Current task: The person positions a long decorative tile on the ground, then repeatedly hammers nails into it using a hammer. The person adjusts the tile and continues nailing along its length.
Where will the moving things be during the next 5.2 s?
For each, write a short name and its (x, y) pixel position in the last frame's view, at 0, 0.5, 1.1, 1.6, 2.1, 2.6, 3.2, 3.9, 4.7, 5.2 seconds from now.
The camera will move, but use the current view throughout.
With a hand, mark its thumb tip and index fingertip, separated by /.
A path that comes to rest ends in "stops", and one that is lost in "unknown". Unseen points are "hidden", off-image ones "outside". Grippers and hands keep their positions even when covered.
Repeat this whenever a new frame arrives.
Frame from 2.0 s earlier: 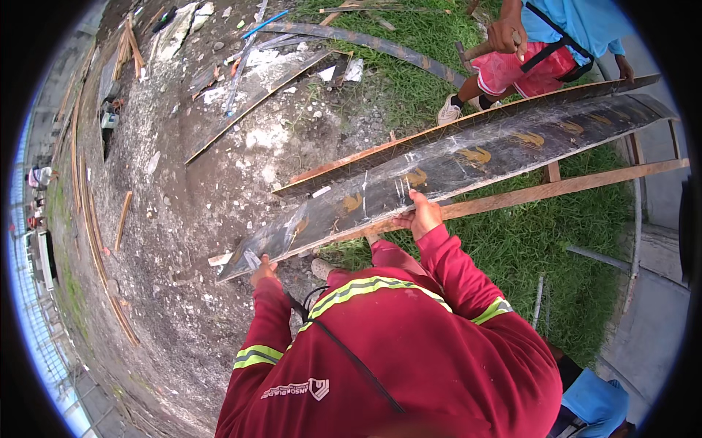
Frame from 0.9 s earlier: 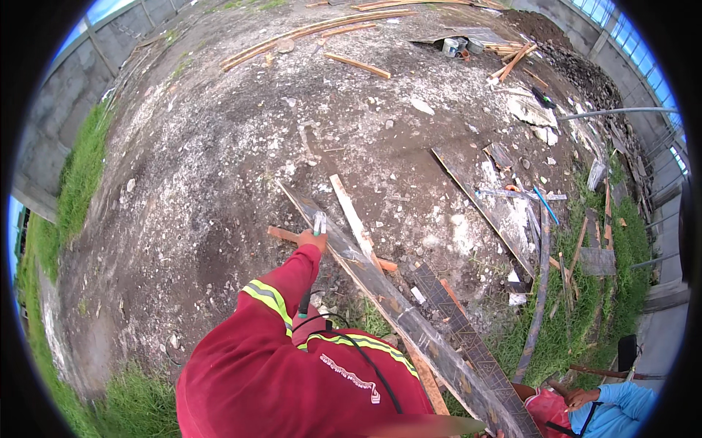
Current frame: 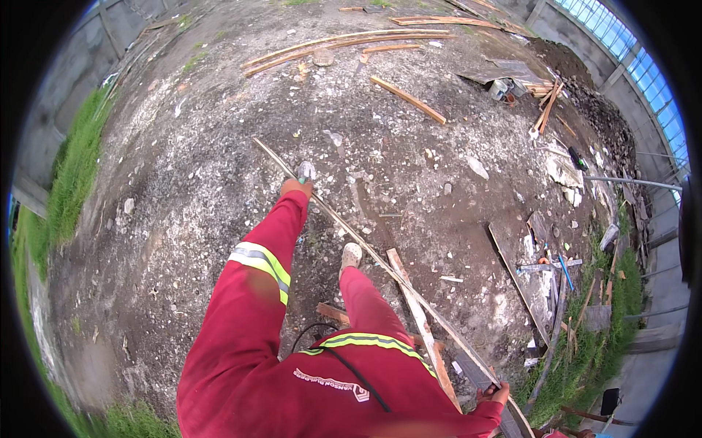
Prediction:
long dark plywood board with crocodile logos: (411, 293) (383, 159) (340, 76) (346, 46) (309, 26) (304, 16) (310, 19) (310, 13) (307, 38) (293, 43)
claw hammer with green and black handle: (304, 181) (268, 105) (224, 85) (197, 96) (195, 102) (210, 82) (240, 65) (245, 74) (246, 85) (257, 82)
left hand: (310, 184)/(297, 188) (274, 103)/(262, 109) (231, 80)/(224, 87) (201, 76)/(193, 84) (188, 83)/(185, 90) (199, 70)/(202, 72) (228, 56)/(231, 57) (233, 67)/(234, 66) (238, 79)/(239, 78) (249, 76)/(249, 76)
right hand: (504, 381)/(498, 383) (482, 261)/(476, 266) (415, 109)/(411, 113) (376, 60)/(373, 62) (344, 30)/(343, 32) (330, 21)/(329, 24) (337, 30)/(336, 32) (332, 17)/(333, 20) (338, 52)/(337, 54) (333, 61)/(336, 67)

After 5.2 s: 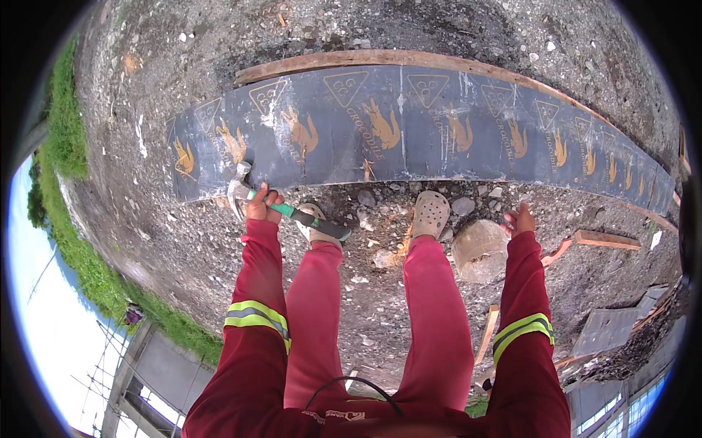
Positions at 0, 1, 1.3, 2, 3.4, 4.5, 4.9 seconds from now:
long dark plywood board with crocodile logos: (477, 126) (477, 126) (477, 126) (477, 126) (422, 101) (463, 105) (472, 115)
claw hammer with green and black handle: (287, 210) (386, 262) (402, 267) (339, 289) (317, 224) stops
left hand: (263, 183)/(262, 188) (367, 230)/(367, 221) (224, 249)/(213, 243) (166, 159)/(162, 130) (276, 108)/(267, 92) (280, 116)/(284, 116) (283, 109)/(284, 112)
right hand: (524, 200)/(514, 207) (366, 278)/(373, 261) (389, 280)/(397, 276) (329, 287)/(331, 294) (301, 130)/(308, 143) (294, 134)/(303, 144) (293, 131)/(308, 146)

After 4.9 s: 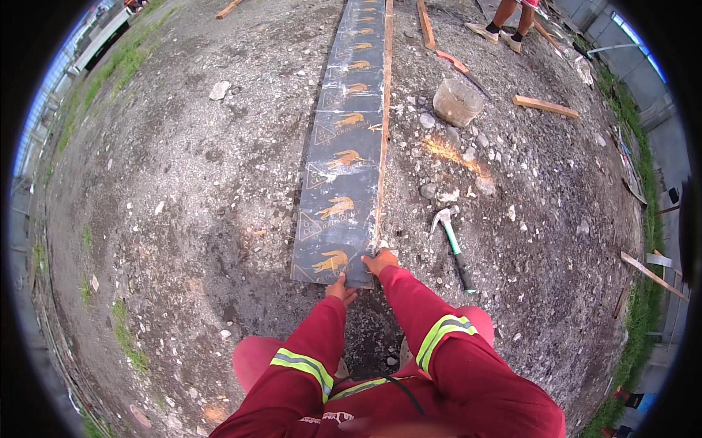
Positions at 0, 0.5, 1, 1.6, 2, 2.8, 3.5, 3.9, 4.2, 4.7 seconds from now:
long dark plywood board with crocodile logos: (353, 109) (348, 82) (292, 44) (254, 12) (252, 50) (322, 94) (356, 95) (360, 106) (368, 102) (364, 119)
left hand: (341, 272)/(345, 277) (300, 283)/(284, 263) (165, 127)/(149, 134) (70, 112)/(68, 148) (114, 201)/(121, 194) (298, 248)/(277, 253) (360, 264)/(355, 271) (340, 256)/(329, 263) (351, 256)/(334, 260) (334, 265)/(317, 267)
right hand: (362, 259)/(381, 254) (339, 210)/(339, 218) (336, 193)/(333, 204) (357, 196)/(363, 202) (346, 197)/(341, 208) (368, 217)/(364, 215) (417, 245)/(414, 236) (404, 248)/(405, 246) (412, 247)/(413, 247) (400, 258)/(401, 262)

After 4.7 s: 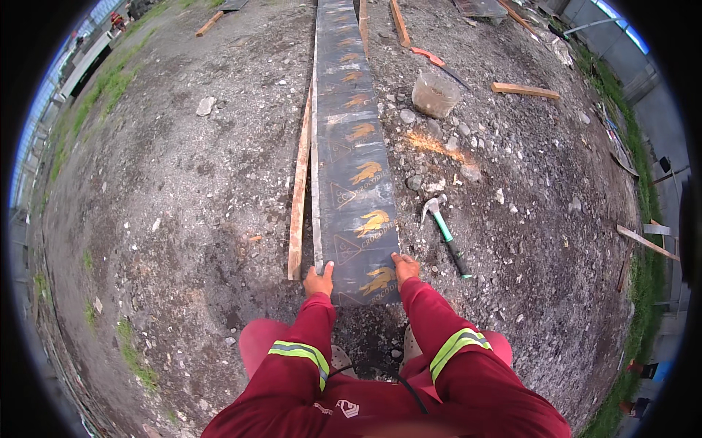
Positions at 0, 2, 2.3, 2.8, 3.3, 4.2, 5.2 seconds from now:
long dark plywood board with crocodile logos: (347, 120) (343, 147) (339, 151) (337, 152) (334, 158) (336, 158) (341, 166)
left hand: (330, 263)/(313, 268) (306, 258)/(289, 256) (301, 264)/(290, 260) (295, 258)/(285, 260) (293, 262)/(285, 264) (311, 264)/(297, 244) (349, 267)/(339, 235)
right hand: (394, 251)/(395, 255) (368, 233)/(374, 236) (370, 246)/(381, 246) (366, 247)/(371, 252) (361, 254)/(372, 252) (359, 256)/(370, 252) (452, 253)/(459, 246)

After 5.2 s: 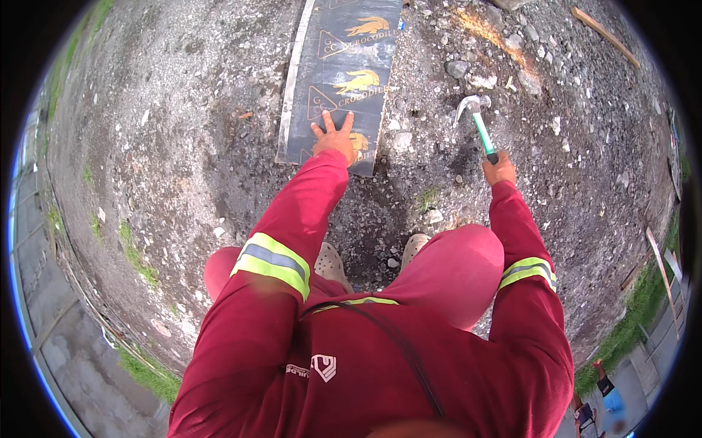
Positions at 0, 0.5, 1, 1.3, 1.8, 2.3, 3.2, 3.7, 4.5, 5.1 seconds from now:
claw hammer with green and black handle: (487, 145) (419, 225) (412, 210) (410, 216) (466, 202) (501, 166) (503, 138) (499, 138) (494, 148) (489, 148)
right hand: (483, 165)/(494, 160) (421, 233)/(428, 221) (413, 215)/(421, 206) (413, 223)/(421, 211) (465, 212)/(475, 206) (505, 172)/(505, 169) (486, 133)/(487, 128) (511, 151)/(510, 151) (484, 163)/(481, 169) (472, 168)/(468, 176)

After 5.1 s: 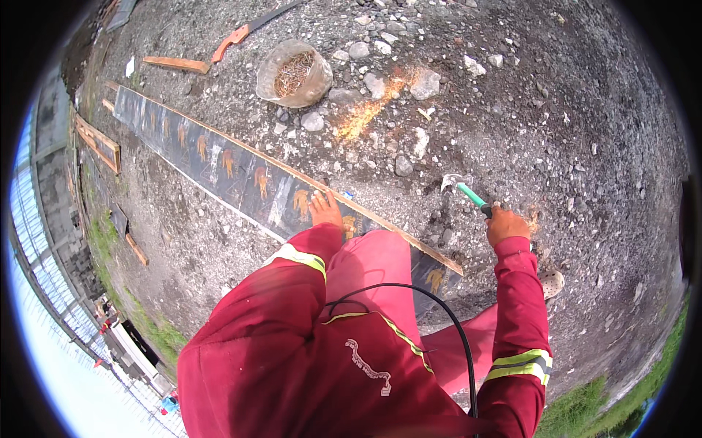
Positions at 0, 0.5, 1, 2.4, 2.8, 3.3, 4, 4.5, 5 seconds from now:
claw hammer with green and black handle: (485, 208) (479, 222) (460, 329) (455, 328) (454, 328) (449, 329) (422, 311) (418, 297) (419, 296)
clear plastic tub of nails: (294, 74) (300, 71) (389, 144) (431, 164) (436, 188) stops
small metal nail: hidden hidden hidden hidden hidden (351, 236) (451, 262) stops
left hand: (350, 228)/(325, 190) (294, 94)/(294, 85) (400, 152)/(399, 145) (421, 145)/(424, 137) (431, 166)/(425, 158) (357, 240)/(359, 238) (452, 265)/(454, 262) stops
right hand: (492, 217)/(497, 217) (471, 234)/(471, 238) (457, 338)/(461, 337) (443, 335)/(449, 336) (441, 333)/(451, 334) (442, 325)/(439, 326) (414, 304)/(413, 304) (404, 297)/(402, 300) (409, 296)/(405, 299)

